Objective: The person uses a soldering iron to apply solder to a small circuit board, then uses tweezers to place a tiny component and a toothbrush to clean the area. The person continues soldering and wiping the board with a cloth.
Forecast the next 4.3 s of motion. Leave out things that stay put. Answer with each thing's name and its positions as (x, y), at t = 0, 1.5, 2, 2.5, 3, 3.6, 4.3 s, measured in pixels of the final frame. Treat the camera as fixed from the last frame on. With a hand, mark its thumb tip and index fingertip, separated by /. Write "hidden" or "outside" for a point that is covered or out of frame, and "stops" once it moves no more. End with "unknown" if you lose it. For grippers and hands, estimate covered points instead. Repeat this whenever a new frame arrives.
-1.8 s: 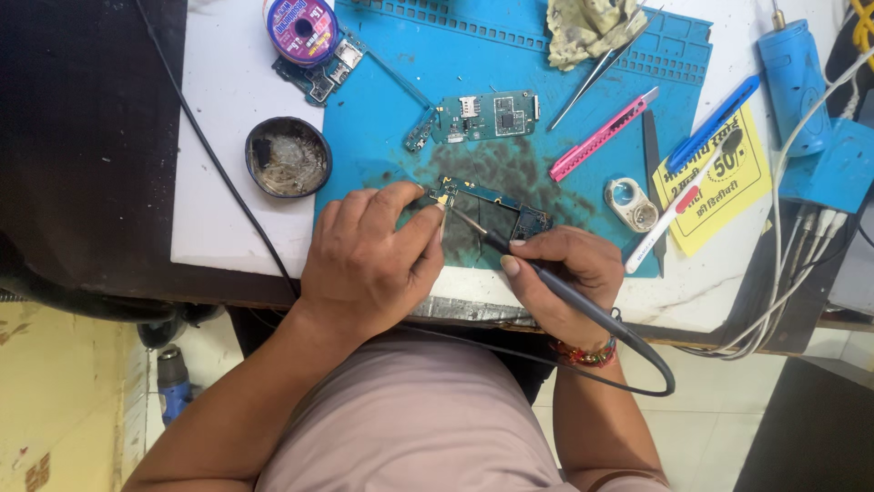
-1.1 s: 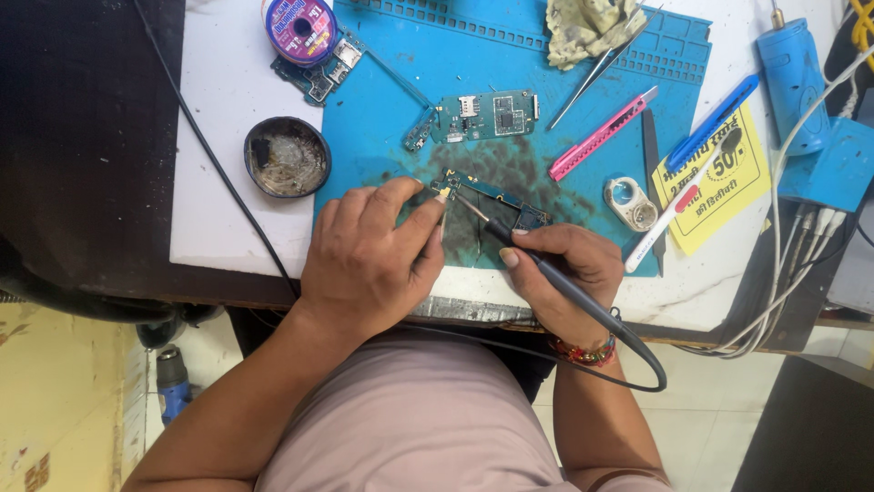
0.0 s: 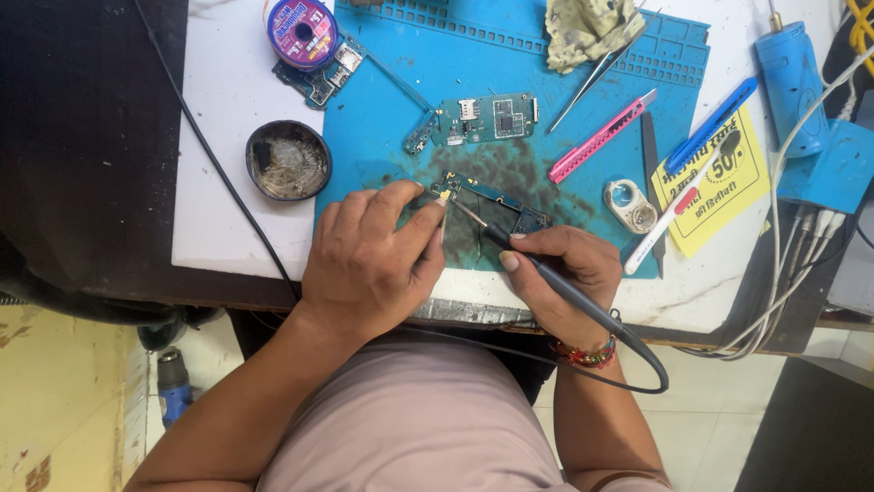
soldering iron with dark handle: (544, 271) (543, 269) (544, 270) (545, 266) (543, 264) (544, 268) (619, 265)
circuit board with gold frame and long narrow arm: (500, 202) (500, 200) (501, 200) (501, 199) (501, 198) (501, 200) (524, 231)
left hand: (435, 233)/(438, 207) (435, 235)/(438, 198) (434, 235)/(437, 199) (434, 235)/(439, 194) (434, 234)/(439, 194) (435, 233)/(440, 193) (498, 233)/(536, 184)
right hand: (508, 253)/(519, 239) (508, 250)/(521, 236) (508, 253)/(519, 239) (512, 249)/(526, 235) (512, 248)/(526, 234) (508, 248)/(519, 235) (616, 244)/(623, 226)

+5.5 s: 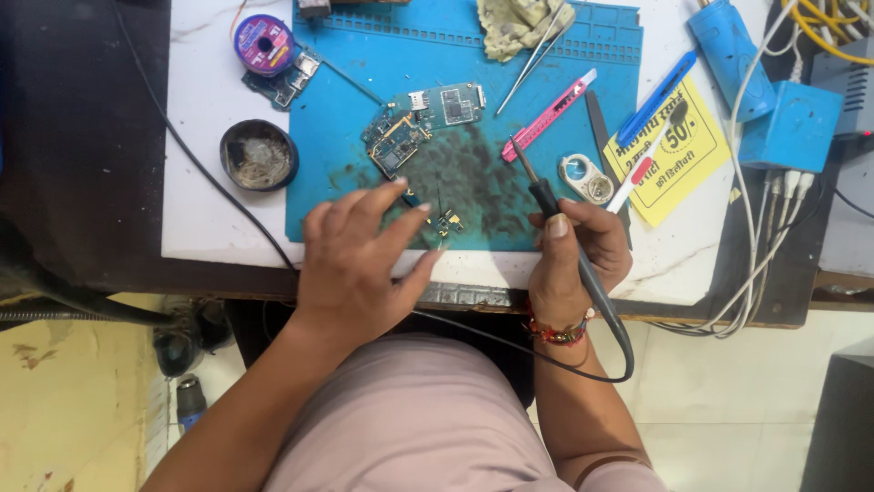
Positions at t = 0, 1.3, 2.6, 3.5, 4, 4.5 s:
soldering iron with dark handle: (571, 245) (506, 284) stops
left hand: (430, 258)/(422, 212) (431, 229)/(427, 210) stops
right hand: (560, 220)/(567, 207) (479, 257)/(493, 251) stops

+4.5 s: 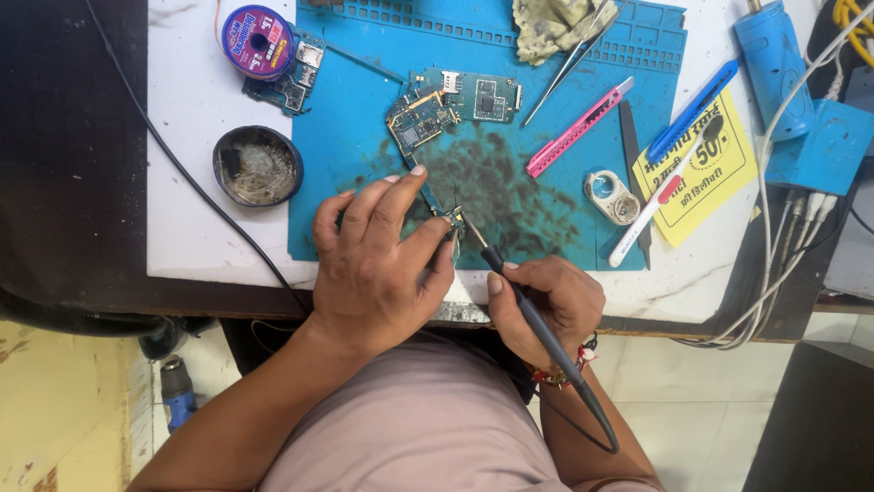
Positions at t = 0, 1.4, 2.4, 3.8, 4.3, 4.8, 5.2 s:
left hand: (447, 246)/(441, 223) (444, 251)/(437, 226) (445, 249)/(437, 227) (447, 249)/(439, 227) (446, 250)/(439, 225) (450, 249)/(445, 218) (452, 237)/(440, 203)
right hand: (497, 274)/(514, 269) (495, 274)/(513, 271) (491, 277)/(508, 273) (495, 273)/(513, 270) (496, 275)/(513, 273) (509, 264)/(527, 264) (516, 265)/(532, 258)

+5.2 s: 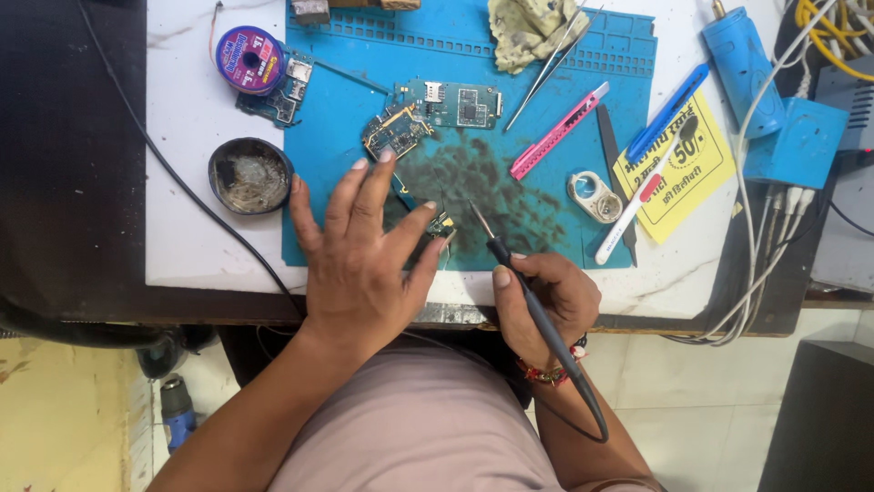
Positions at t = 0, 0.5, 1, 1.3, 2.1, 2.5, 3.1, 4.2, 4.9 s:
soldering iron with dark handle: (530, 298) (525, 302) (519, 307) (513, 305) stops
left hand: (441, 243)/(428, 210) (443, 262)/(432, 244) (440, 253)/(432, 240) stops
right hand: (505, 267)/(521, 260) (499, 273)/(514, 268) (493, 276)/(507, 274) stops

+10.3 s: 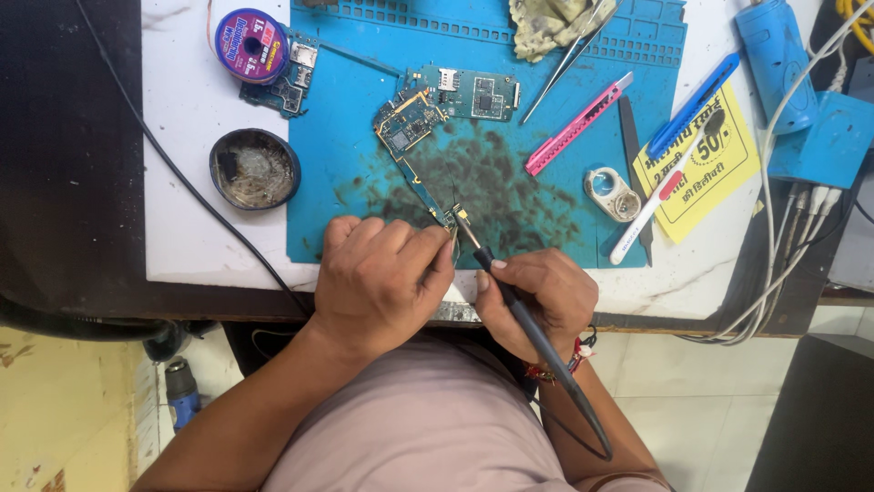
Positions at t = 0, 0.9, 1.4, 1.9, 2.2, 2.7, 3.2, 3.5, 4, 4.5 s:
soldering iron with dark handle: (515, 305) (519, 303) (519, 301) (517, 303) (515, 305) (516, 304) (515, 305) (516, 302) (518, 304) (533, 301)
right hand: (484, 271)/(503, 268) (489, 270)/(507, 266) (488, 269)/(507, 266) (483, 271)/(505, 267) (483, 271)/(501, 268) (487, 272)/(506, 268) (485, 272)/(504, 267) (486, 270)/(505, 267) (488, 270)/(506, 267) (505, 260)/(524, 257)

